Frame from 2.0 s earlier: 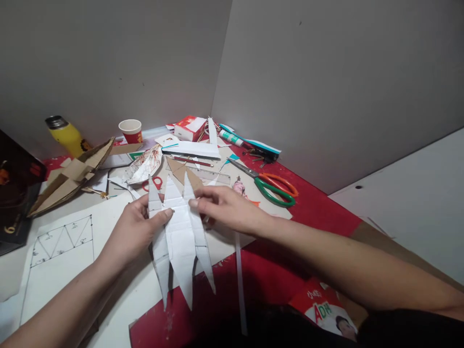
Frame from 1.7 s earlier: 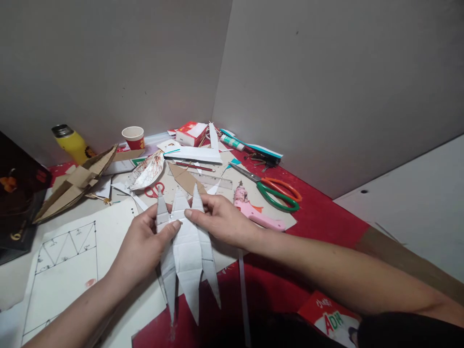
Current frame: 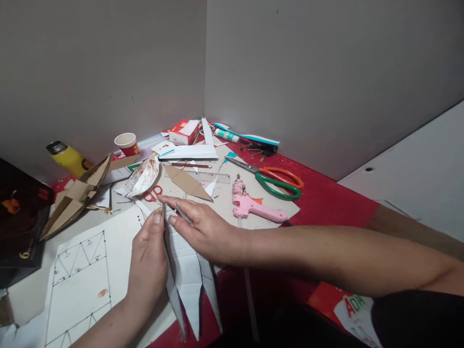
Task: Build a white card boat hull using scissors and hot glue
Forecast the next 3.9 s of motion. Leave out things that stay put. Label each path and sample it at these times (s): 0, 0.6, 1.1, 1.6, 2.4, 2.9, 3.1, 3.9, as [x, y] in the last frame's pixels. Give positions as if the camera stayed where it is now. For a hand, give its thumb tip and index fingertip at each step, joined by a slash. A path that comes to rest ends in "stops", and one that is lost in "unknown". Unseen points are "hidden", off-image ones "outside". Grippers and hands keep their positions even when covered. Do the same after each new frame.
white card boat hull: [186, 266] [191, 276] [186, 271] [184, 270] [179, 272] [181, 264] [180, 265] [184, 269]
pink hot glue gun: [250, 204] [250, 204] [250, 204] [251, 202] [256, 181] [234, 187] [237, 189] [235, 194]
left hand: [162, 211]/[171, 205] [168, 216]/[178, 211] [163, 212]/[170, 208] [177, 215]/[180, 209] [179, 219]/[177, 223] [176, 219]/[175, 227] [177, 219]/[174, 225] [180, 218]/[180, 220]
right hand: [172, 219]/[155, 198] [173, 225]/[160, 190] [179, 234]/[171, 192] [263, 214]/[253, 206] [243, 197]/[244, 210] [231, 204]/[205, 200] [230, 207]/[212, 209] [230, 210]/[204, 210]

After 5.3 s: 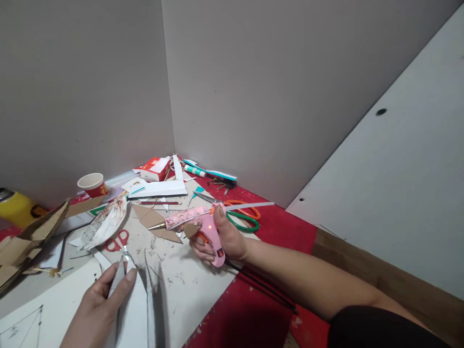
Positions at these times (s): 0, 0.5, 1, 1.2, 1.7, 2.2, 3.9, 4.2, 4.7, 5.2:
white card boat hull: [136, 311] [137, 319] [140, 319] [142, 319] [128, 322] [128, 322] outside [125, 347] [139, 332] [142, 324]
pink hot glue gun: [202, 223] [199, 228] [196, 238] [198, 238] [197, 241] [203, 235] [178, 255] [178, 252] [186, 244] [189, 244]
left hand: [136, 267]/[130, 260] [139, 272]/[135, 265] [143, 273]/[140, 265] [136, 281]/[128, 261] [282, 298]/[279, 281] [254, 291]/[261, 280] [133, 282]/[125, 299] [141, 280]/[137, 300] [144, 280]/[138, 298] [139, 283]/[131, 293]
right hand: [219, 201]/[204, 245] [215, 207]/[199, 249] [185, 262]/[173, 256] [188, 253]/[179, 250] [189, 249]/[199, 249] [191, 243]/[205, 244] [164, 278]/[156, 270] [163, 275]/[153, 263] [165, 265]/[160, 262] [177, 273]/[157, 257]

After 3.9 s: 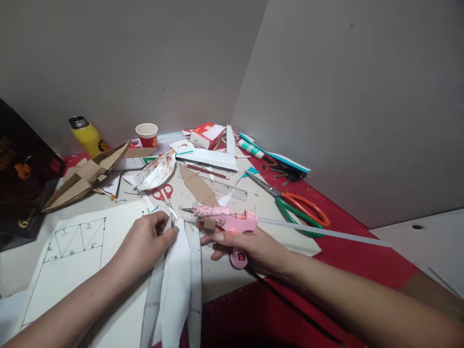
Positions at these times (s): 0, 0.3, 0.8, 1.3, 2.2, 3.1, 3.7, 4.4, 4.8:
white card boat hull: [175, 285] [185, 281] [200, 275] [208, 271] [218, 272] [219, 280] [187, 310] [187, 291] [192, 289]
pink hot glue gun: [231, 221] [233, 219] [244, 216] [247, 218] [242, 220] [251, 214] [245, 217] stops
left hand: [177, 228]/[169, 238] [186, 229]/[180, 244] [191, 230]/[181, 242] [188, 231]/[177, 236] [190, 231]/[177, 236] [187, 229]/[174, 233] [181, 232]/[176, 239] [184, 235]/[183, 241] [184, 235]/[182, 243]
right hand: [212, 236]/[200, 227] [215, 234]/[199, 219] [221, 226]/[207, 220] [234, 238]/[206, 216] [237, 242]/[210, 231] [242, 234]/[229, 235] [229, 225]/[220, 211] [193, 234]/[183, 230] [193, 234]/[184, 228]

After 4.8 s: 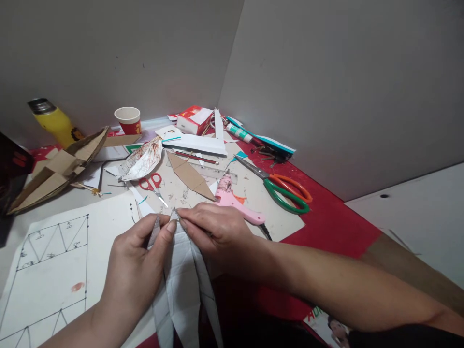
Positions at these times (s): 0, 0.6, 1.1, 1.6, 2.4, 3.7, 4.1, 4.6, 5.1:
white card boat hull: [183, 282] [188, 283] [190, 282] [190, 279] [191, 279] [196, 282] stops
left hand: [174, 225]/[173, 233] [176, 225]/[179, 228] [184, 225]/[184, 216] [180, 224]/[175, 219] [179, 222]/[176, 224] [171, 221]/[173, 209] [178, 225]/[174, 208] [177, 225]/[172, 217] [188, 230]/[177, 215]
right hand: [183, 223]/[173, 218] [187, 224]/[177, 227] [187, 224]/[176, 221] [183, 222]/[179, 212] [184, 224]/[176, 221] [189, 220]/[178, 216] [188, 222]/[178, 218] [187, 224]/[180, 219] [186, 226]/[185, 219]

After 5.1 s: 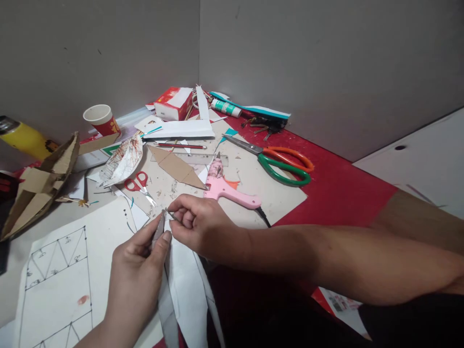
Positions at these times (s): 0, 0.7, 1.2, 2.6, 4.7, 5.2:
white card boat hull: [187, 285] [184, 285] [183, 286] [145, 306] hidden hidden
pink hot glue gun: [225, 189] [225, 189] [225, 189] [359, 117] [288, 243] [284, 246]
left hand: [173, 230]/[165, 214] [164, 225]/[161, 216] [169, 226]/[162, 217] [145, 235]/[145, 225] unknown
right hand: [173, 225]/[170, 218] [173, 226]/[173, 221] [176, 229]/[179, 226] [297, 148]/[274, 157] [302, 301]/[298, 266] [297, 312]/[300, 252]

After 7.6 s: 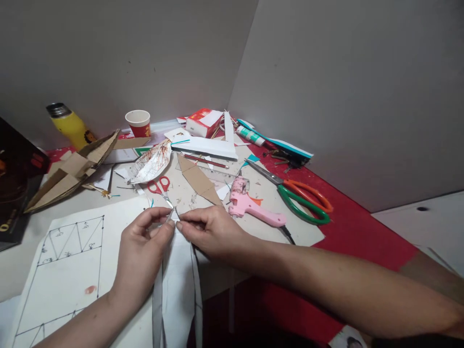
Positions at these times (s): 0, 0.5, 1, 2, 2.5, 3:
white card boat hull: [178, 283] [180, 279] [182, 280] [178, 276] [179, 275] [182, 274]
left hand: [176, 219]/[170, 214] [174, 212]/[171, 207] [175, 213]/[171, 206] [169, 207]/[170, 204] [176, 216]/[174, 211] [178, 217]/[176, 212]
right hand: [180, 227]/[195, 238] [182, 224]/[179, 234] [183, 225]/[188, 237] [181, 232]/[195, 229] [182, 225]/[196, 230] [182, 224]/[199, 228]

